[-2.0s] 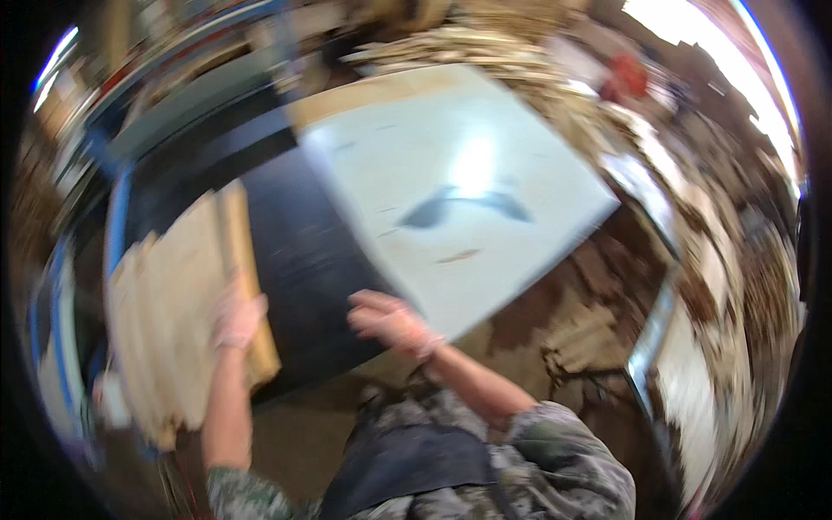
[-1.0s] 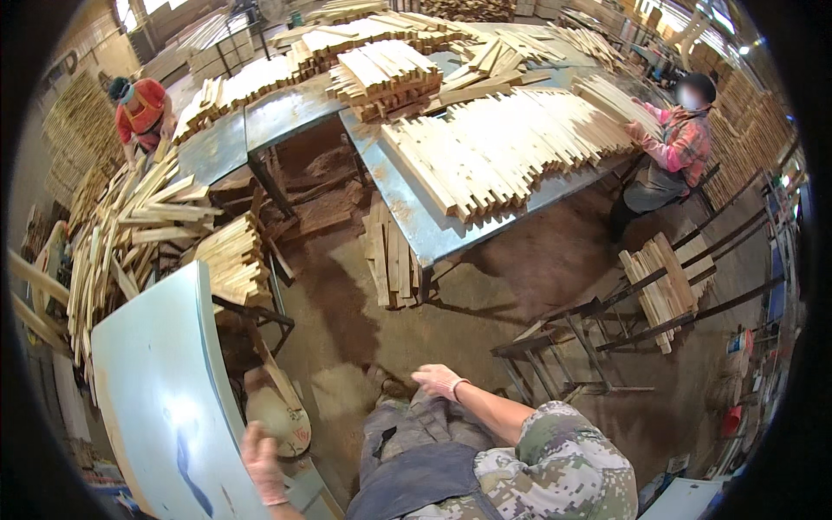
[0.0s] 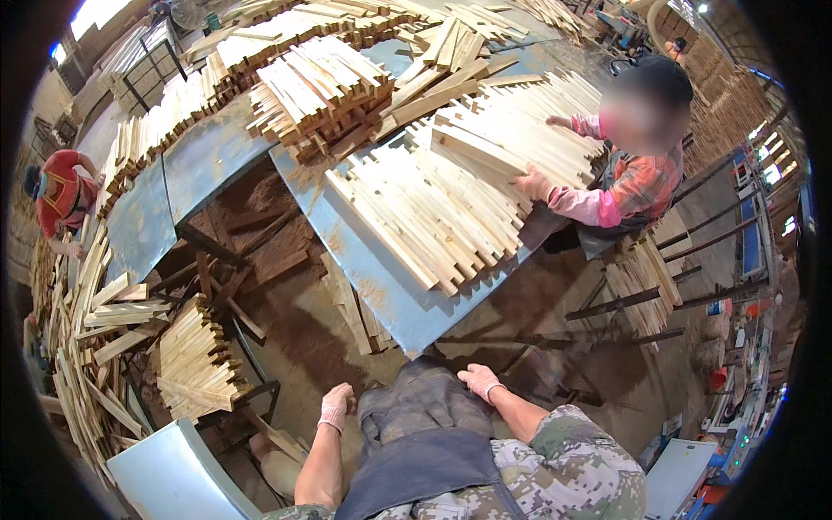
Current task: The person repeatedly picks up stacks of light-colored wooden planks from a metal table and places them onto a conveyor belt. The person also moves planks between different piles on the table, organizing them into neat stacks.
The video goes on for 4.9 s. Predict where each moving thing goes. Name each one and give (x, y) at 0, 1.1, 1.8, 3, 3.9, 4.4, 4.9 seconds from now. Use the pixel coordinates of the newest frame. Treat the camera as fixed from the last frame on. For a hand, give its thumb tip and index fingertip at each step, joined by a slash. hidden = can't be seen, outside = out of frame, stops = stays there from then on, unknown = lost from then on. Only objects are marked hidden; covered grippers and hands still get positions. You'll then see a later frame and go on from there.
stack of light wooden planks: (426, 214) (402, 226) (388, 290) outside outside outside hidden
left hand: (350, 388)/(350, 389) (331, 253)/(321, 264) (365, 338)/(365, 331) outside outside unknown
right hand: (461, 371)/(470, 374) (461, 214)/(470, 202) (442, 263)/(439, 264) outside outside outside outside

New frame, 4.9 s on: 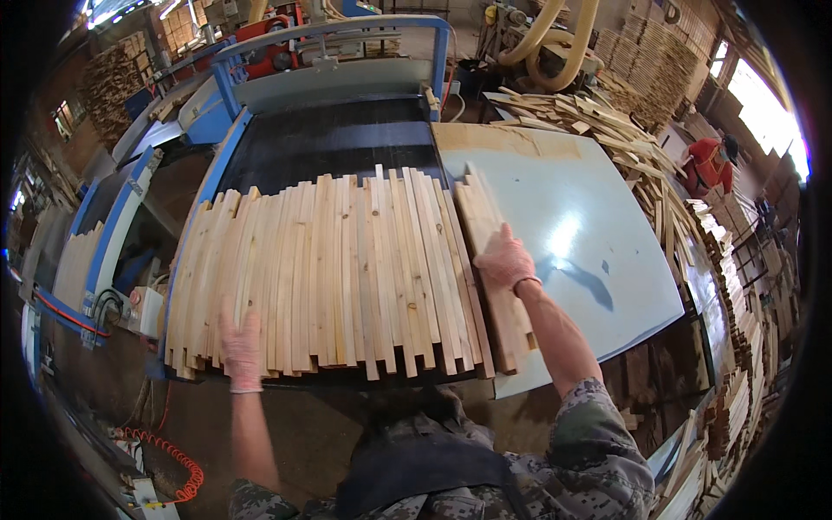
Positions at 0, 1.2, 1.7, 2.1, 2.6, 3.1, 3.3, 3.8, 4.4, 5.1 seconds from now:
small bundle of wooden planks: (494, 266) (537, 268) stops
left hand: (253, 314)/(226, 295) (166, 320)/(140, 315) (358, 474)/(353, 479) (341, 479)/(337, 478) (374, 399)/(361, 400) (400, 426)/(395, 431) (431, 425)/(423, 430) (504, 406)/(495, 409) (607, 382)/(606, 380) (565, 441)/(561, 447)
right hand: (479, 262)/(504, 227) (470, 254)/(476, 241) (476, 268)/(480, 256) (434, 410)/(423, 404) (491, 476)/(491, 472) (497, 489)/(495, 489) (521, 496)/(514, 501) (500, 509)/(498, 506) (583, 483)/(576, 489) (659, 477)/(664, 474)

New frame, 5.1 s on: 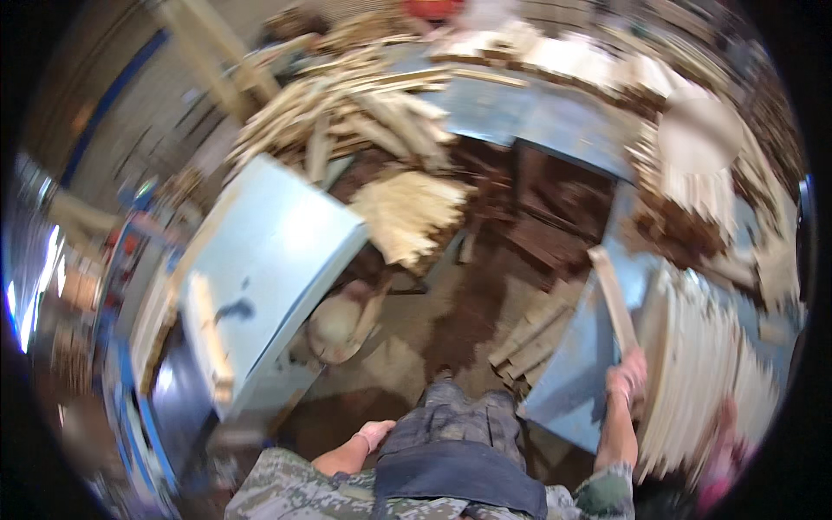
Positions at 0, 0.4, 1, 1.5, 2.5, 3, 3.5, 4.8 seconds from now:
single wooden plank: (616, 312) (598, 300) (475, 313) (488, 321) (468, 311) (451, 301) (264, 296) (243, 309)
left hand: (396, 425)/(394, 433) (416, 407)/(414, 416) (446, 380)/(452, 375) (485, 388)/(496, 386) (496, 384)/(498, 390) (480, 375)/(481, 382) (305, 353)/(295, 355) (361, 354)/(362, 342)
right hand: (625, 364)/(631, 355) (605, 354)/(615, 335) (489, 355)/(479, 338) (501, 372)/(495, 351) (523, 367)/(518, 364) (539, 400)/(537, 401) (514, 396)/(521, 395) (486, 385)/(489, 387)

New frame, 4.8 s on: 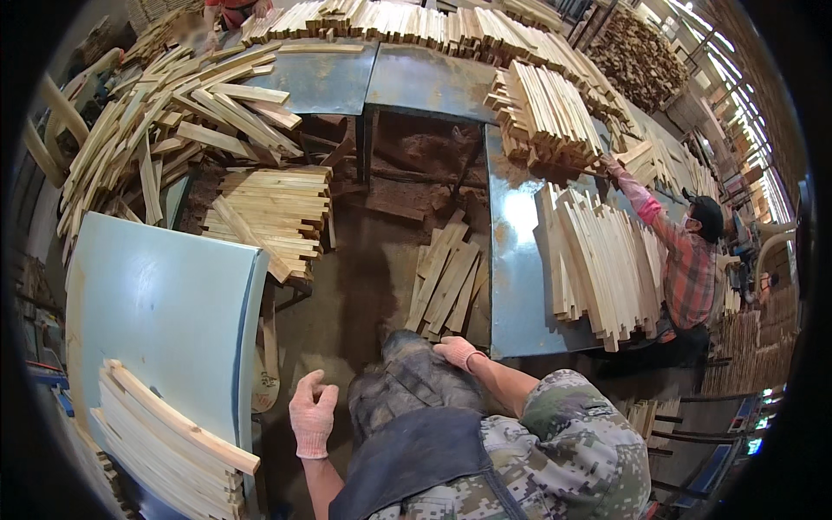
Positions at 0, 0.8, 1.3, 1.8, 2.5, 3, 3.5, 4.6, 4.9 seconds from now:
wide stack of light wooden planks: (416, 26) (416, 26) (416, 26) (416, 26) (416, 26) (398, 21) (392, 40) (381, 73) (379, 84)
left hand: (332, 390)/(320, 376) (368, 242)/(357, 233) (347, 167)/(344, 168) (364, 105)/(359, 110) (351, 53)/(337, 52) (351, 48)/(344, 49) (339, 77)/(332, 78) (331, 80)/(319, 87) (328, 85)/(312, 92)
right hand: (437, 348)/(440, 349) (439, 284)/(439, 288) (431, 236)/(434, 239) (409, 119)/(418, 124) (425, 56)/(438, 51) (431, 60)/(439, 49) (429, 84)/(437, 75) (430, 83)/(436, 94) (432, 51)/(428, 42)

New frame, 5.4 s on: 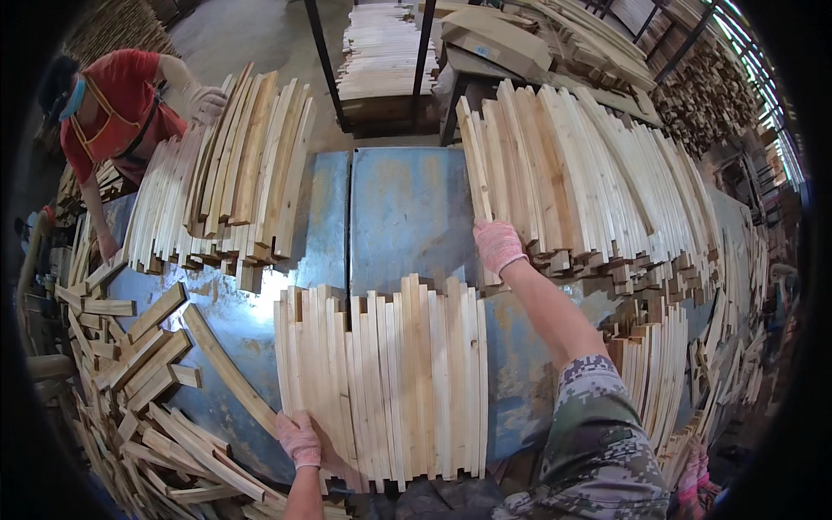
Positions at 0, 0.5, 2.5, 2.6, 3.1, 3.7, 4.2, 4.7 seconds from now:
wide stack of light wooden planks: (383, 383) (393, 395) (386, 385) (387, 384) (386, 397) (280, 503) outside outside
single wooden plank: (477, 175) (454, 260) hidden hidden hidden hidden hidden hidden
left hand: (301, 414)/(284, 412) (332, 369)/(269, 334) (300, 401)/(295, 383) (302, 402)/(298, 384) (315, 429)/(316, 408) outside outside outside
right hand: (484, 242)/(481, 237) (557, 274)/(545, 258) (502, 372)/(483, 371) (503, 372)/(482, 373) (507, 385)/(488, 380) (368, 454)/(356, 432) outside outside

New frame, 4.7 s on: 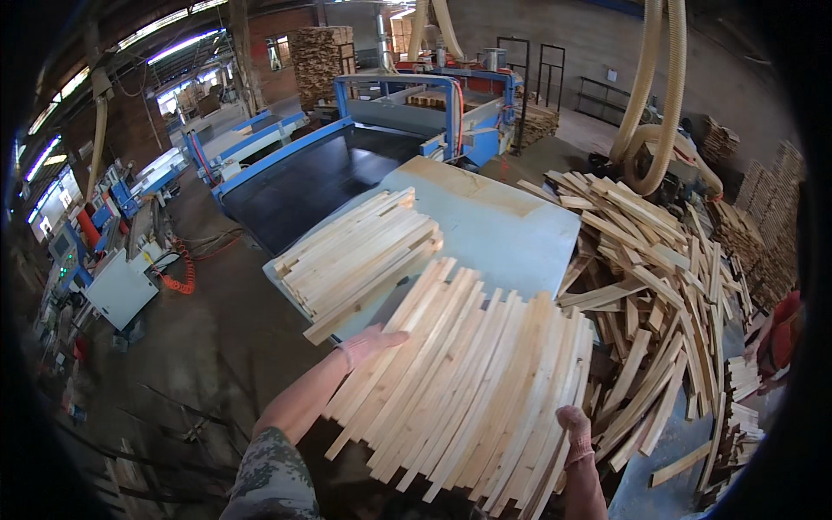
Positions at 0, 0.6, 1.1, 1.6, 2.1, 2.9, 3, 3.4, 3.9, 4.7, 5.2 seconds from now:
wide stack of light wooden planks: (468, 383) (471, 347) (426, 303) (357, 243) (321, 217) (328, 211) stops
narrow stack of pale wooden planks: (351, 250) (351, 250) (336, 229) (294, 195) (271, 181) stops
single wooden plank: hidden hidden hidden hidden hidden (336, 214) (336, 215) (354, 228) stops
left hand: (404, 337)/(395, 334) (392, 244)/(376, 219) (318, 219)/(308, 211) (286, 186)/(279, 180) (269, 181)/(262, 176) (290, 192)/(292, 180) (285, 195)/(289, 185) (246, 201)/(245, 196) (231, 179)/(224, 167) (254, 258)/(256, 268) (283, 295)/(283, 298)
right hand: (565, 408)/(559, 411) (563, 375)/(559, 383) (527, 340)/(521, 342) (418, 263)/(414, 267) (357, 210)/(353, 214) (337, 205)/(346, 218) (341, 212)/(346, 222) (361, 227)/(365, 236) (347, 224)/(365, 220) (297, 228)/(312, 231) (251, 382)/(252, 391)

